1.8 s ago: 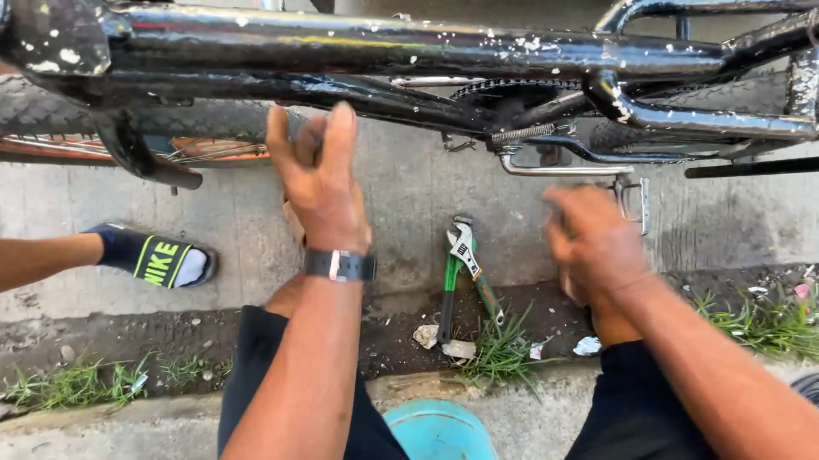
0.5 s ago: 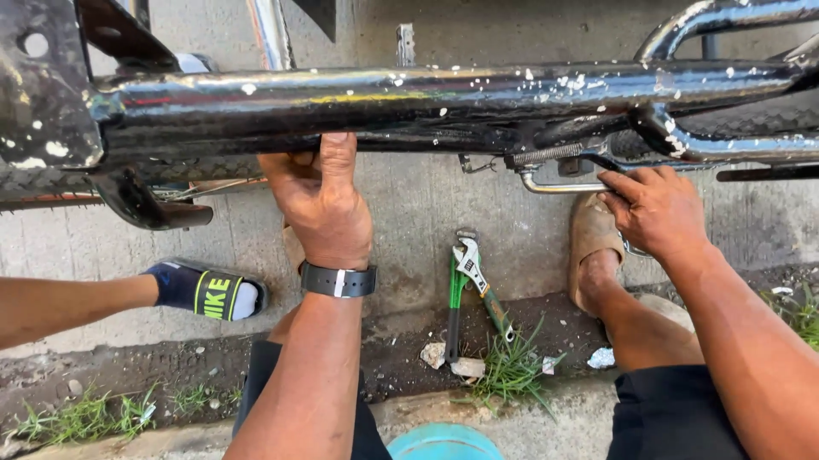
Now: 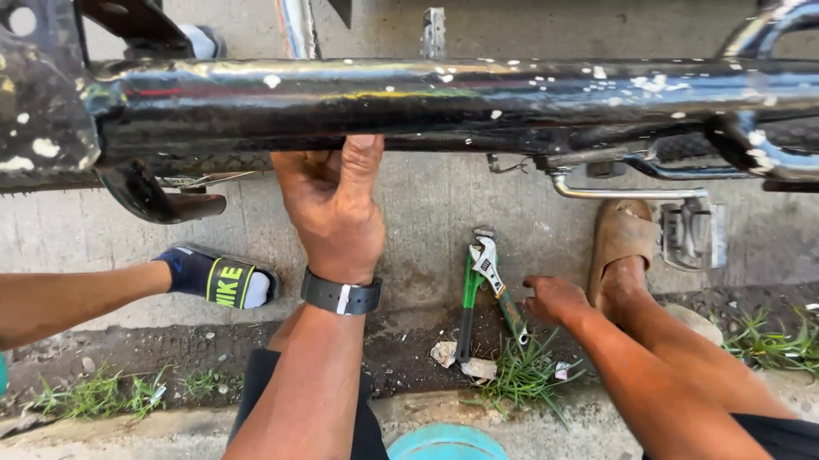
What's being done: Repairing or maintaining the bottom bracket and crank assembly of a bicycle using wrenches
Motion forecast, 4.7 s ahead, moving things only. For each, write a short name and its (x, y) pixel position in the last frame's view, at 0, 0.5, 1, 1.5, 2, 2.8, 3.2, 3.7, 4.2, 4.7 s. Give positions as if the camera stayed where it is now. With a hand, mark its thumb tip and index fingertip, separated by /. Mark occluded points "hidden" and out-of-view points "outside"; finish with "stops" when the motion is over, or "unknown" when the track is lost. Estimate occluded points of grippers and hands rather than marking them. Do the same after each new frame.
adjustable wrench with green and yellow handle: (499, 289) (501, 282) (535, 323) (532, 263) (535, 237) (510, 220) (519, 215) (523, 214) (521, 215) (519, 208)
left hand: (366, 139)/(335, 127) (346, 177)/(316, 149) (473, 215)/(449, 221) (519, 239)/(501, 211) (505, 230)/(492, 221) (515, 206)/(498, 192) (526, 203)/(498, 195) (528, 206)/(503, 178) (535, 208)/(502, 184) (524, 200)/(497, 195)
right hand: (528, 302)/(529, 282) (495, 310)/(507, 299) (504, 318)/(507, 302) (691, 239)/(723, 213) (676, 218)/(689, 201) stops

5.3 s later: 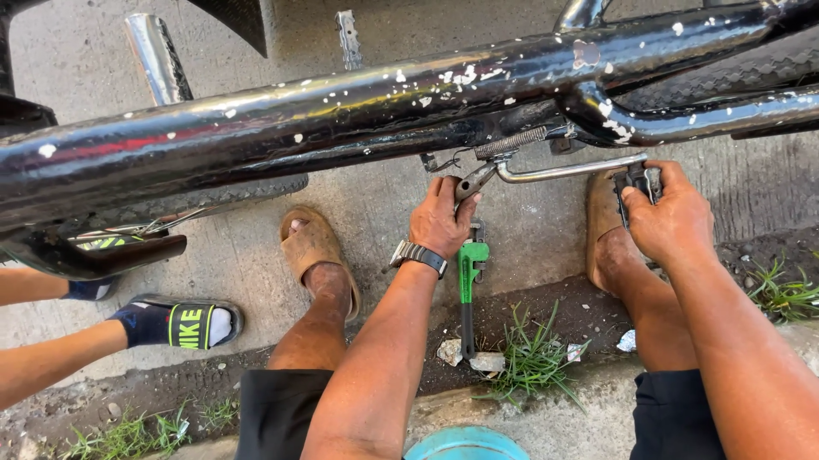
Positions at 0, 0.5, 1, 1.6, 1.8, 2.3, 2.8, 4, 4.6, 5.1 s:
adjustable wrench with green and yellow handle: (443, 211) (434, 208) (441, 206) (434, 205) (436, 206) (443, 206) (430, 192) (517, 292) (609, 295) (690, 248)
chrome crank arm with pedal: (591, 166) (592, 166) (592, 169) (591, 170) (590, 170) (591, 170) (592, 171) (574, 150) (543, 146) (543, 146)
left hand: (475, 197)/(459, 188) (478, 192)/(451, 177) (483, 193)/(453, 190) (482, 192)/(448, 183) (469, 194)/(454, 183) (478, 191)/(457, 184) (474, 188)/(451, 180) (564, 288)/(545, 271) (534, 220)/(543, 227) (526, 202)/(498, 186)
right hand: (634, 195)/(648, 168) (635, 195)/(650, 168) (637, 198)/(652, 171) (639, 199)/(652, 173) (637, 199)/(653, 173) (638, 199)/(653, 173) (641, 201)/(656, 174) (622, 209)/(640, 186) (578, 283)/(580, 260) (686, 237)/(674, 241)

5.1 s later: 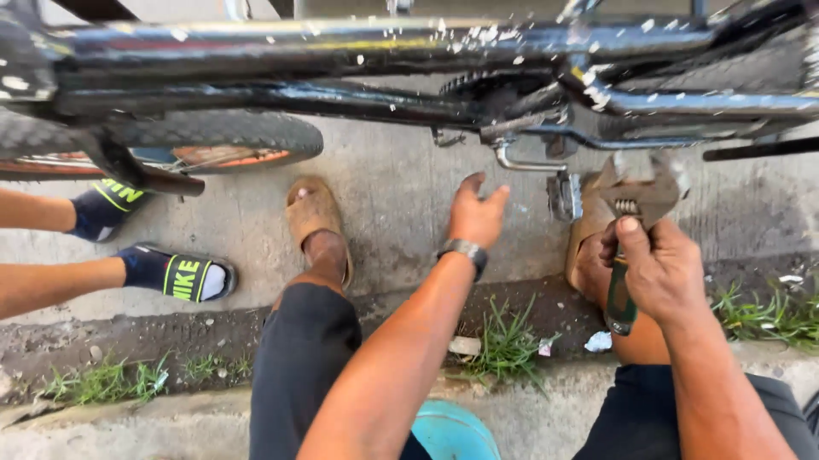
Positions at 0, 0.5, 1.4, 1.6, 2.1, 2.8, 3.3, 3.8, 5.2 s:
adjustable wrench with green and yellow handle: (630, 236) (636, 180) (543, 214) (538, 195) (517, 199) (528, 191) (506, 198) stops
chrome crank arm with pedal: (540, 167) (540, 167) (540, 167) (540, 167) (541, 173) (566, 170) (541, 161) (536, 159) (569, 160)
left hand: (503, 192)/(480, 178) (422, 182)/(408, 171) (441, 221)/(444, 214) (437, 214)/(440, 208) (425, 209)/(447, 197) (438, 207)/(446, 197) (435, 214)/(443, 199) (433, 213)/(443, 198) (524, 214)/(529, 209)
right hand: (627, 226)/(618, 231) (617, 189)/(637, 184) (523, 221)/(543, 211) (515, 201)/(542, 193) (493, 198)/(515, 194) (495, 190)/(523, 183) (479, 186)/(516, 183) (478, 187)/(504, 182) (490, 197)/(512, 192)

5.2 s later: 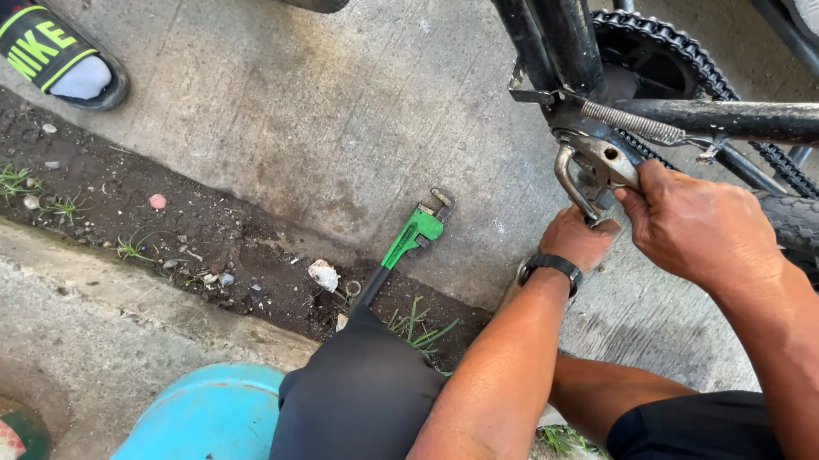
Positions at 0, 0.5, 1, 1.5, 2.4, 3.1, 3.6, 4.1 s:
adjustable wrench with green and yellow handle: (659, 198) (646, 201) (642, 201) (638, 228) (647, 220) (628, 212) (666, 205) (672, 257)
left hand: (610, 227)/(601, 224) (613, 229)/(603, 231) (610, 243)/(606, 237) (620, 239)/(609, 228) (607, 229)/(600, 233) (612, 231)/(600, 238) (603, 244)/(606, 235) (603, 244)/(608, 236)
right hand: (631, 187)/(664, 197) (621, 185)/(649, 192) (613, 188)/(639, 189) (635, 240)/(670, 250) (644, 241)/(678, 254) (599, 197)/(618, 196) (636, 191)/(673, 213) (656, 231)/(651, 225)

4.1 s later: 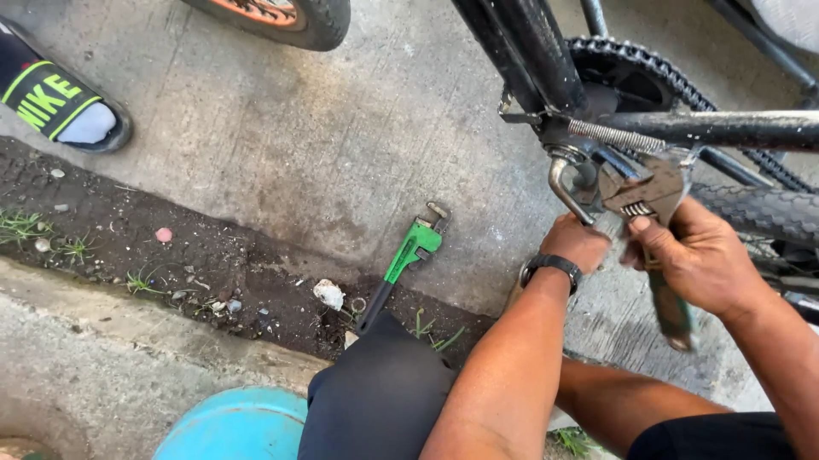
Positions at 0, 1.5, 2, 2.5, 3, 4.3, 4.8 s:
adjustable wrench with green and yellow handle: (657, 249) (662, 217) (671, 210) (668, 213) (662, 213) (652, 211) (632, 225)
left hand: (594, 242)/(599, 234) (599, 237)/(599, 234) (600, 239)/(598, 234) (600, 237)/(596, 234) (611, 237)/(603, 232) (578, 232)/(578, 228) (589, 241)/(585, 238)
right hand: (639, 226)/(634, 220) (609, 190)/(633, 189) (626, 186)/(661, 195) (621, 190)/(651, 193) (602, 189)/(638, 190) (654, 236)/(654, 183) (625, 234)/(660, 207)

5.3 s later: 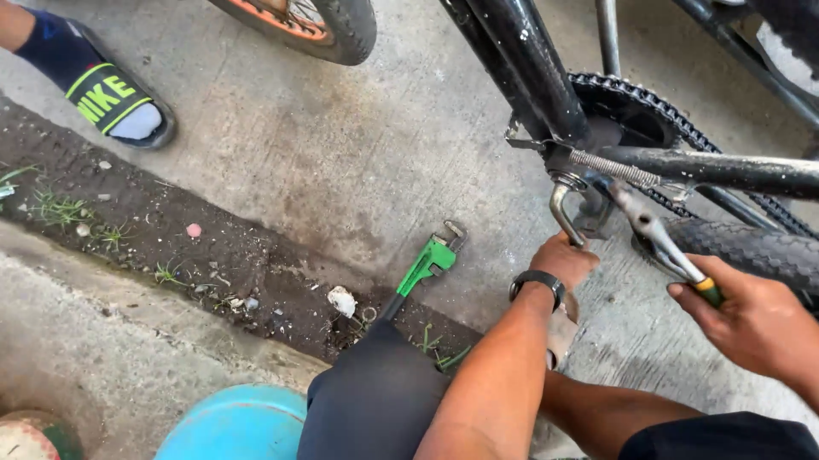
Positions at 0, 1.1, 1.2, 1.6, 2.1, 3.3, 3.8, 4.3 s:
adjustable wrench with green and yellow handle: (687, 271) (607, 244) (601, 246) (651, 273) (659, 316) (666, 216) (664, 226) (659, 212)
left hand: (588, 259)/(588, 252) (585, 252)/(585, 241) (579, 253)/(581, 242) (560, 215)/(561, 187) (568, 180)/(567, 186) (561, 199)/(557, 179) (563, 201)/(558, 180) (571, 203)/(566, 181)
right hand: (681, 294)/(683, 265) (594, 249)/(606, 259) (587, 250)/(597, 260) (634, 295)/(637, 301) (644, 332)/(640, 339) (686, 230)/(701, 237) (672, 246)/(706, 228) (670, 236)/(707, 238)

